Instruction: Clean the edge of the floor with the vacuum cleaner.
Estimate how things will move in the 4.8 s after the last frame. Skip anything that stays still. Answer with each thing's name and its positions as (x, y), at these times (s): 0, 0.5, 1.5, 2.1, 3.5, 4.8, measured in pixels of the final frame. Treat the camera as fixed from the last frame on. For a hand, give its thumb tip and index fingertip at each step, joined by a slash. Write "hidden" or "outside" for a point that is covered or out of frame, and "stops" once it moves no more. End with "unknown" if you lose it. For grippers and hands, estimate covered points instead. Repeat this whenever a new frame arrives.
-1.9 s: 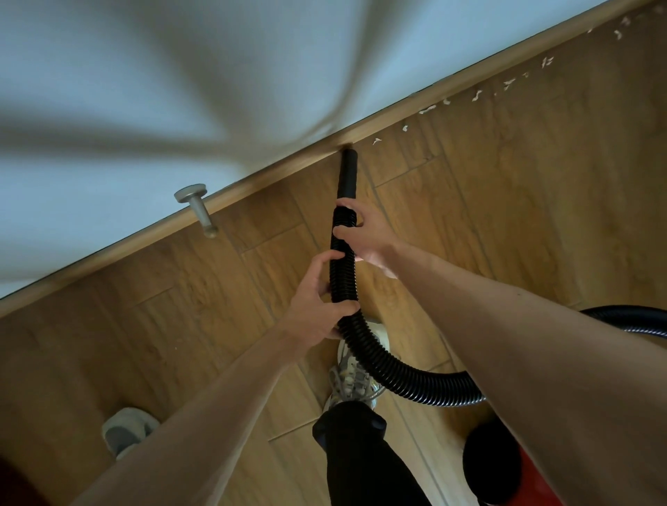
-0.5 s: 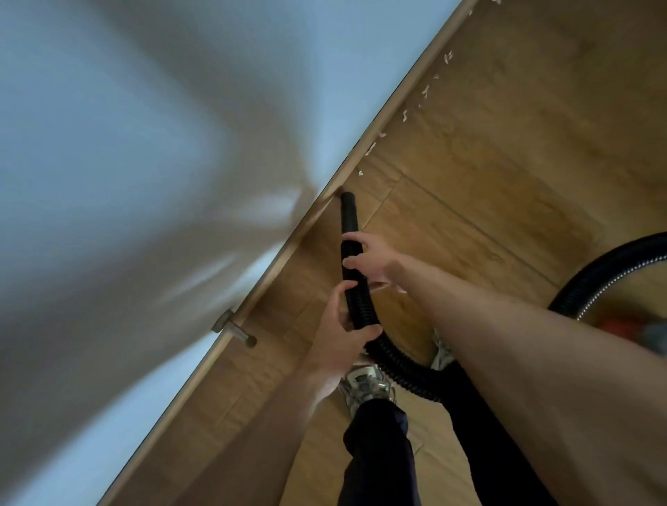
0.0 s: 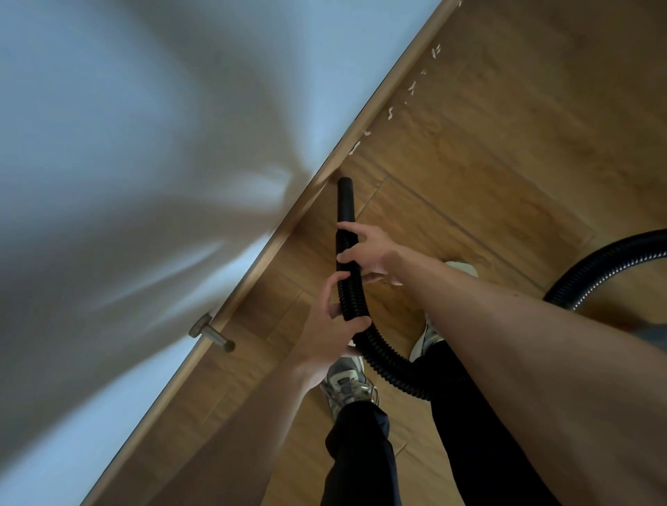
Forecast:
black ribbed vacuum hose: (384, 360) (402, 338) (449, 301) (468, 285) (494, 249) (478, 224)
left hand: (371, 322)/(357, 275) (386, 296)/(372, 252) (430, 261)/(416, 213) (451, 243)/(436, 196) (473, 198)/(461, 149) (469, 172)/(463, 122)
right hand: (339, 258)/(335, 223) (350, 241)/(345, 204) (388, 205)/(379, 173) (407, 188)/(401, 156) (431, 145)/(425, 114) (433, 118)/(434, 85)

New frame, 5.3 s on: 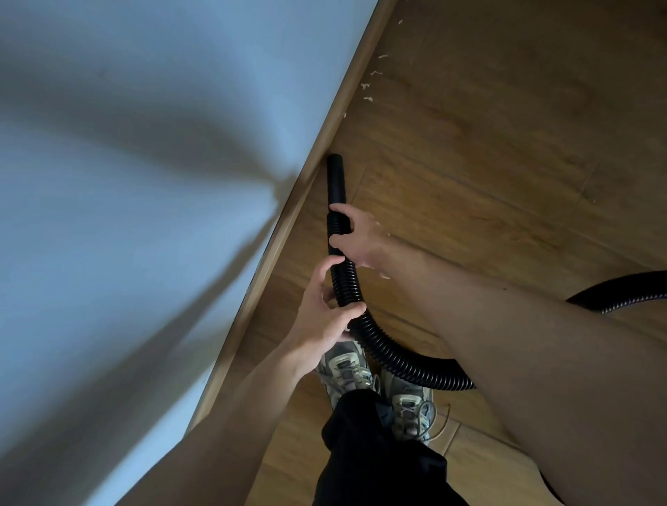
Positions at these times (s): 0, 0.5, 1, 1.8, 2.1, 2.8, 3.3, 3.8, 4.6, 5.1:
black ribbed vacuum hose: (386, 352) (394, 333) (418, 314) (428, 307) (434, 296) (450, 284) (431, 308) (431, 301) (439, 271) (450, 254)
left hand: (365, 306)/(350, 257) (375, 285)/(361, 236) (392, 262)/(375, 214) (399, 255)/(378, 209) (404, 243)/(385, 196) (420, 230)/(400, 184) (402, 260)/(379, 213) (403, 251)/(383, 206) (412, 217)/(391, 173) (419, 195)/(401, 151)
right hand: (334, 239)/(330, 203) (344, 217)/(342, 183) (351, 202)/(345, 168) (354, 196)/(347, 163) (361, 185)/(353, 152) (377, 173)/(370, 140) (355, 203)/(345, 170) (359, 198)/(350, 164) (368, 163)/(362, 130) (380, 142)/(374, 108)

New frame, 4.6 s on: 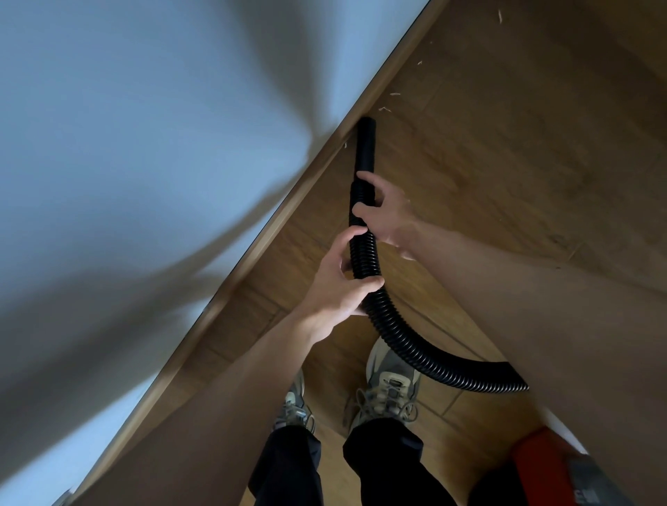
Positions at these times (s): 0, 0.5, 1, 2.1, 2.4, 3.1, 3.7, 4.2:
black ribbed vacuum hose: (401, 339) (417, 322) (430, 304) (457, 263) (469, 259) (485, 232) (475, 230) (461, 260)
left hand: (385, 281)/(374, 229) (398, 259)/(388, 208) (410, 239)/(402, 188) (449, 191)/(450, 141) (461, 185)/(463, 135) (478, 146)/(483, 94) (462, 144)/(463, 91) (441, 177)/(439, 125)
right hand: (355, 207)/(355, 171) (372, 188)/(372, 151) (390, 168)/(392, 133) (440, 117)/(448, 86) (452, 111)/(460, 80) (471, 73)/(481, 46) (452, 66)/(460, 39) (425, 99)/(430, 71)

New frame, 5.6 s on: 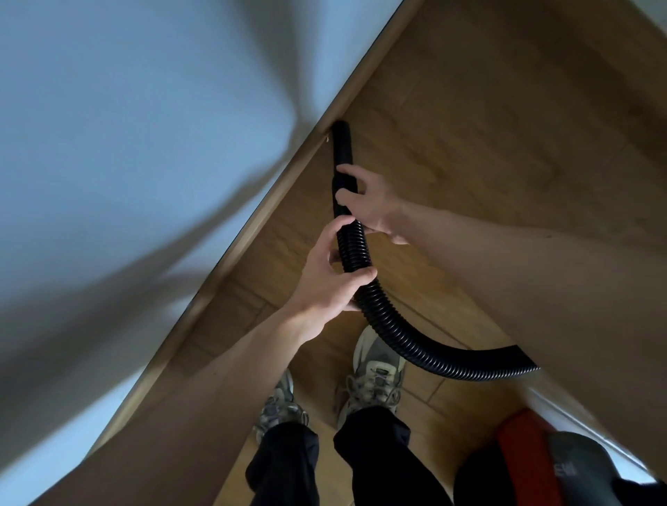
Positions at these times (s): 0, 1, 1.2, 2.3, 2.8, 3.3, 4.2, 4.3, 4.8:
black ribbed vacuum hose: (396, 332) (390, 347) (397, 339) (371, 359) (370, 371) (388, 365) outside outside outside
left hand: (377, 271)/(361, 218) (376, 293)/(351, 241) (390, 285)/(360, 234) (353, 307)/(329, 257) (352, 322)/(327, 269) (367, 305)/(343, 241) (474, 477)/(525, 392) outside/(555, 430) outside
right hand: (340, 193)/(338, 167) (331, 217)/(328, 188) (335, 210)/(332, 181) (308, 232)/(310, 199) (305, 244)/(305, 211) (323, 211)/(323, 174) (484, 317)/(527, 262) (518, 348)/(560, 292) (639, 501)/outside

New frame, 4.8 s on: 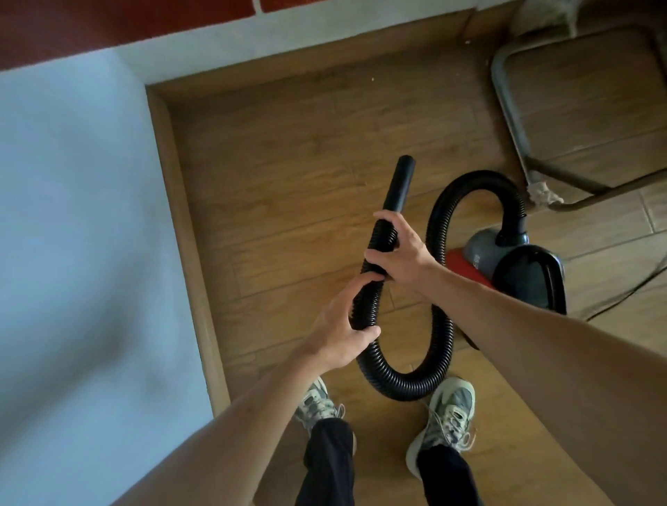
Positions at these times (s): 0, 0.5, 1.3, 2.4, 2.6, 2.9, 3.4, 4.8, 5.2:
black ribbed vacuum hose: (427, 378) (513, 408) (594, 355) (498, 242) (475, 227) (447, 218) (437, 213) (553, 255) (592, 280)
left hand: (380, 324)/(383, 275) (468, 342)/(489, 300) (610, 418)/(629, 396) (550, 420)/(588, 415) (527, 405)/(561, 401) (494, 387)/(524, 386) (488, 380)/(517, 378) (576, 413)/(589, 391) (601, 446)/(627, 434)
right hand: (367, 255)/(371, 217) (469, 269)/(487, 237) (606, 345)/(625, 324) (570, 393)/(581, 387) (549, 387)/(560, 383) (532, 363)/(559, 344) (508, 357)/(531, 333) (608, 396)/(637, 394) (619, 436)/(642, 437)

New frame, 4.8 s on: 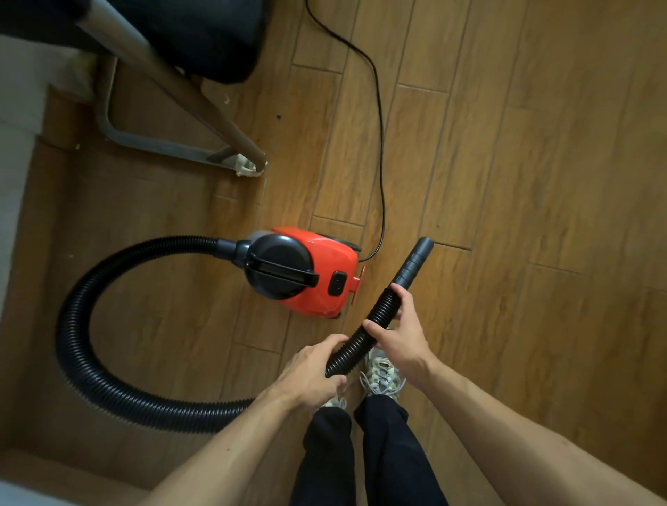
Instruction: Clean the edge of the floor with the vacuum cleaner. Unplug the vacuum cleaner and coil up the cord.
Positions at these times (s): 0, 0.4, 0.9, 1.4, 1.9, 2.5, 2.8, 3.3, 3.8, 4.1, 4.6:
black ribbed vacuum hose: (130, 405) (162, 392) (320, 396) (318, 369) (331, 372) (616, 376) hidden hidden hidden hidden hidden
left hand: (346, 375)/(352, 334) (383, 371)/(396, 333) (403, 380)/(427, 350) (387, 350)/(408, 328) (388, 347)/(404, 315) outside unknown
right hand: (361, 324)/(386, 282) (410, 322)/(432, 290) (433, 341)/(455, 315) (413, 321)/(432, 301) (419, 321)/(437, 303) outside unknown

